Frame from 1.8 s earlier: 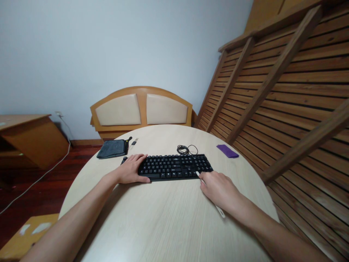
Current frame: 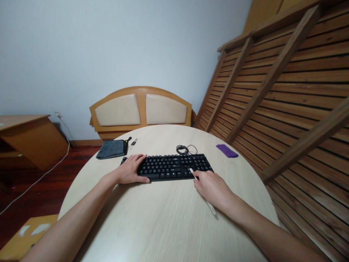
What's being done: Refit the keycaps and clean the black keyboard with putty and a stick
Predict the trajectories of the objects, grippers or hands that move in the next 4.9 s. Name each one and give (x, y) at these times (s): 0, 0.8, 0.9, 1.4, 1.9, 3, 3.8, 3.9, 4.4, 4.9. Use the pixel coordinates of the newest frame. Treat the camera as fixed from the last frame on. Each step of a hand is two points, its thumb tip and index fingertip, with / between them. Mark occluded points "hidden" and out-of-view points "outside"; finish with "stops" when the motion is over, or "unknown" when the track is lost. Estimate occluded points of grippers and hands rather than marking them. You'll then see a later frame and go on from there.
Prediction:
white cleaning stick: (201, 189) (190, 168) (189, 166) (191, 170) (195, 181) (199, 191) (189, 173) (187, 170) (185, 168) (190, 176)
right hand: (197, 180)/(194, 178) (186, 159)/(184, 158) (184, 158)/(183, 158) (188, 163)/(186, 166) (192, 173)/(190, 175) (194, 180)/(190, 179) (184, 165)/(183, 165) (182, 161)/(181, 161) (184, 162)/(182, 162) (186, 168)/(184, 169)

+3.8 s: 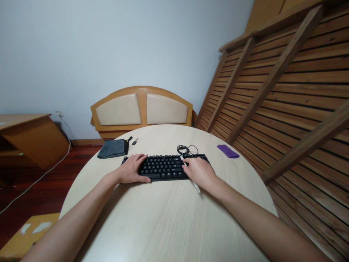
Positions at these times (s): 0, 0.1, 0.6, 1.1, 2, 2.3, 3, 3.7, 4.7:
white cleaning stick: (190, 173) (187, 170) (186, 168) (190, 177) (195, 189) (196, 193) (185, 166) (188, 175) (195, 189)
right hand: (185, 165)/(184, 165) (183, 161)/(182, 161) (185, 162)/(182, 162) (187, 169)/(185, 169) (191, 178)/(187, 178) (191, 182)/(188, 183) (181, 159)/(180, 160) (183, 167)/(181, 169) (188, 178)/(183, 175)

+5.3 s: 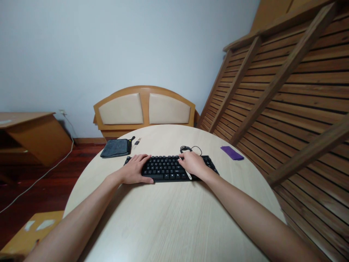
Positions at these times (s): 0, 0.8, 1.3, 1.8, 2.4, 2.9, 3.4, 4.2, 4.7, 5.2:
white cleaning stick: (185, 167) (187, 168) (185, 170) (187, 171) (183, 171) (186, 171) (189, 176) (193, 184) (190, 187) (193, 193)
left hand: (153, 183)/(153, 156) (154, 184)/(154, 157) (157, 189)/(159, 158) stops
right hand: (180, 159)/(179, 160) (182, 161)/(180, 162) (180, 161)/(178, 160) (181, 162)/(180, 165) (177, 163)/(176, 165) (179, 163)/(177, 165) (184, 168)/(179, 166) (186, 175)/(182, 172) (186, 177)/(182, 176) (186, 183)/(181, 183)

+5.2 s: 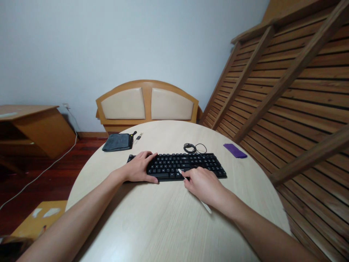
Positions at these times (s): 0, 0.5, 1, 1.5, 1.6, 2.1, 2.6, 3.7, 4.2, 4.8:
white cleaning stick: (194, 189) (201, 191) (202, 200) (204, 186) (208, 186) (213, 184) (203, 181) (193, 168) (187, 167) (192, 175)
right hand: (187, 179)/(182, 179) (194, 179)/(188, 173) (198, 186)/(192, 186) (197, 185)/(188, 186) (202, 184)/(192, 185) (203, 181)/(194, 183) (195, 180)/(188, 180) (185, 159)/(178, 155) (180, 160)/(175, 157) (184, 167)/(178, 161)

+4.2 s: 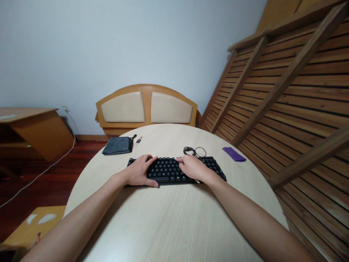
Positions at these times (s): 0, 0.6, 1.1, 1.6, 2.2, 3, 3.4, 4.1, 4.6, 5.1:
white cleaning stick: (187, 170) (192, 178) (194, 186) (195, 193) (194, 183) (184, 170) (184, 175) (191, 185) (196, 191) (197, 191)
right hand: (180, 164)/(175, 161) (184, 170)/(178, 164) (187, 176)/(180, 170) (187, 181)/(179, 176) (186, 173)/(181, 168) (176, 163)/(172, 164) (178, 166)/(172, 165) (183, 175)/(177, 171) (188, 180)/(181, 177) (188, 179)/(181, 174)

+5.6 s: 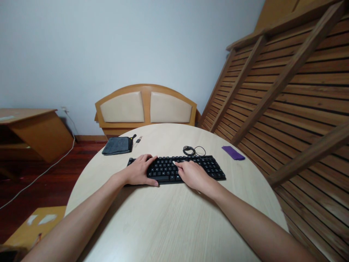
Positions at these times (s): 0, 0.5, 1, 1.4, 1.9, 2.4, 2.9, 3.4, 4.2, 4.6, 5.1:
black wired keyboard: (176, 169) (176, 169) (176, 169) (176, 169) (176, 169) (176, 169) (176, 169) (178, 171) (182, 174) stops
white cleaning stick: (186, 177) (182, 178) (183, 179) (186, 184) (190, 190) (189, 198) (184, 195) (185, 195) (187, 191) (187, 191) (185, 178)
left hand: (157, 187)/(159, 157) (157, 187)/(160, 157) (158, 186)/(159, 157) (157, 187)/(158, 157) (157, 186)/(159, 156) (157, 186)/(159, 156) (158, 186)/(159, 156) (161, 188)/(162, 157) (163, 192)/(165, 158) stops
right hand: (180, 167)/(173, 163) (177, 169)/(170, 164) (177, 170)/(172, 165) (178, 174)/(173, 169) (182, 179)/(175, 175) (183, 184)/(175, 179) (177, 183)/(170, 176) (180, 183)/(175, 176) (180, 180)/(174, 174) (179, 178)/(173, 174) (179, 168)/(173, 162)

